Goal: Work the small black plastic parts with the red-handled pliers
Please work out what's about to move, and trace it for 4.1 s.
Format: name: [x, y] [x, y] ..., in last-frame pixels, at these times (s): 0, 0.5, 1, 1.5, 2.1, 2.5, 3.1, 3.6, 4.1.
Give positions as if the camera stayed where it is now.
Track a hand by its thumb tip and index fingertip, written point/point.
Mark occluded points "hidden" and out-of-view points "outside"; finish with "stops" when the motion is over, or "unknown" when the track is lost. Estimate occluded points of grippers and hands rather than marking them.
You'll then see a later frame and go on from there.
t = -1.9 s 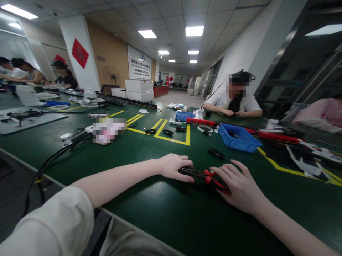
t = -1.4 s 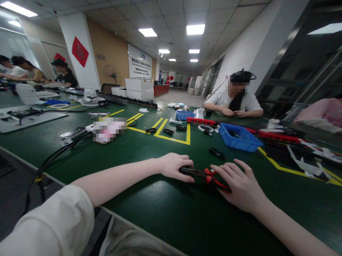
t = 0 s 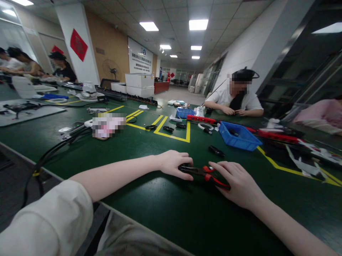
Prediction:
right hand: [219, 179]/[209, 163] [218, 179]/[211, 163] [214, 179]/[209, 165] [213, 179]/[210, 168] [216, 181]/[210, 170] [215, 181]/[210, 170] [214, 178]/[210, 165] [217, 179]/[210, 166] [218, 178]/[211, 163]

